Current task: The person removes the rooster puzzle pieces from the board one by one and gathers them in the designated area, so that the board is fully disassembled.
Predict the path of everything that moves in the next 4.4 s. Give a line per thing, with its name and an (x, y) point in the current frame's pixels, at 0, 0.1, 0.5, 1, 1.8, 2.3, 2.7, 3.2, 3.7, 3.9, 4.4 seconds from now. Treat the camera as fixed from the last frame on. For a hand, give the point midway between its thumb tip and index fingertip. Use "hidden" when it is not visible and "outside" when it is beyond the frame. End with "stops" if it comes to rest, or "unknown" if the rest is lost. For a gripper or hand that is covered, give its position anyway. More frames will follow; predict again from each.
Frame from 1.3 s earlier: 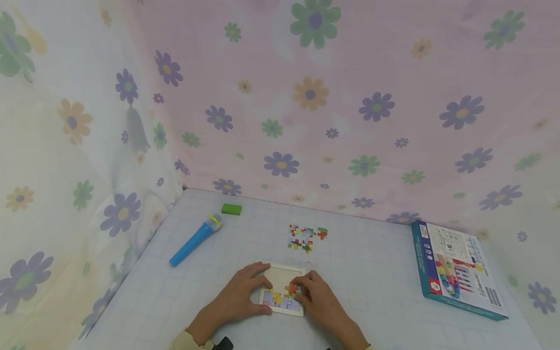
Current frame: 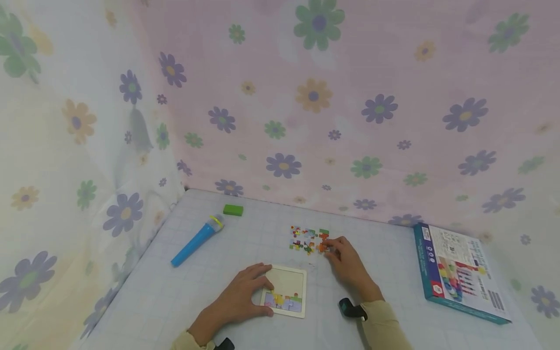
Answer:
right hand: (329, 250) (329, 250) (330, 249) (330, 250) (325, 260) (286, 294) (275, 301) stops

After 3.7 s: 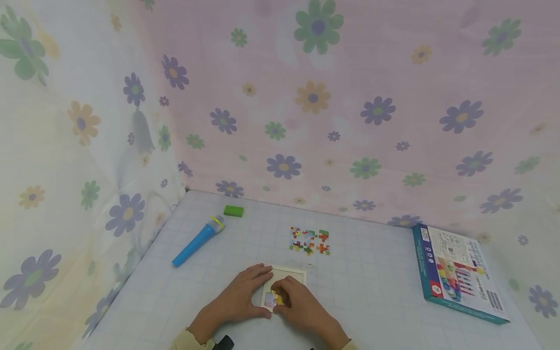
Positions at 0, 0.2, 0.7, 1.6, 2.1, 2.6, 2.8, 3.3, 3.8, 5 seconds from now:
purple and yellow corner puzzle piece: (271, 298) (271, 299) (272, 298) (289, 269) (295, 258) stops
right hand: (277, 301) (277, 302) (276, 302) (295, 272) (301, 260) (300, 260) (300, 260) (300, 260) (298, 272) (286, 307)

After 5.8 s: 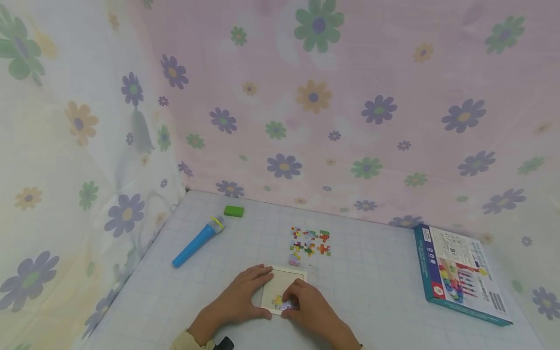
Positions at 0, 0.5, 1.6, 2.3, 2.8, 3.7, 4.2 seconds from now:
yellow and lavender edge puzzle piece: (282, 302) (282, 302) (280, 302) (280, 303) (280, 308) (303, 267) (309, 262)
right hand: (287, 311) (286, 308) (285, 309) (284, 309) (283, 311) (309, 271) (314, 265)

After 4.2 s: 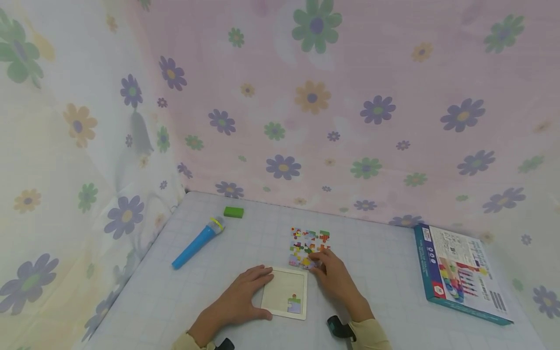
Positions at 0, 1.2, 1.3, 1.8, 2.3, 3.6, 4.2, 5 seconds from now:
purple and green corner puzzle piece: (295, 305) (295, 305) (295, 305) (295, 305) (295, 305) (294, 304) (294, 304) (301, 289)
right hand: (315, 266) (316, 266) (316, 266) (317, 267) (305, 292) (298, 307) (297, 308) (306, 291)

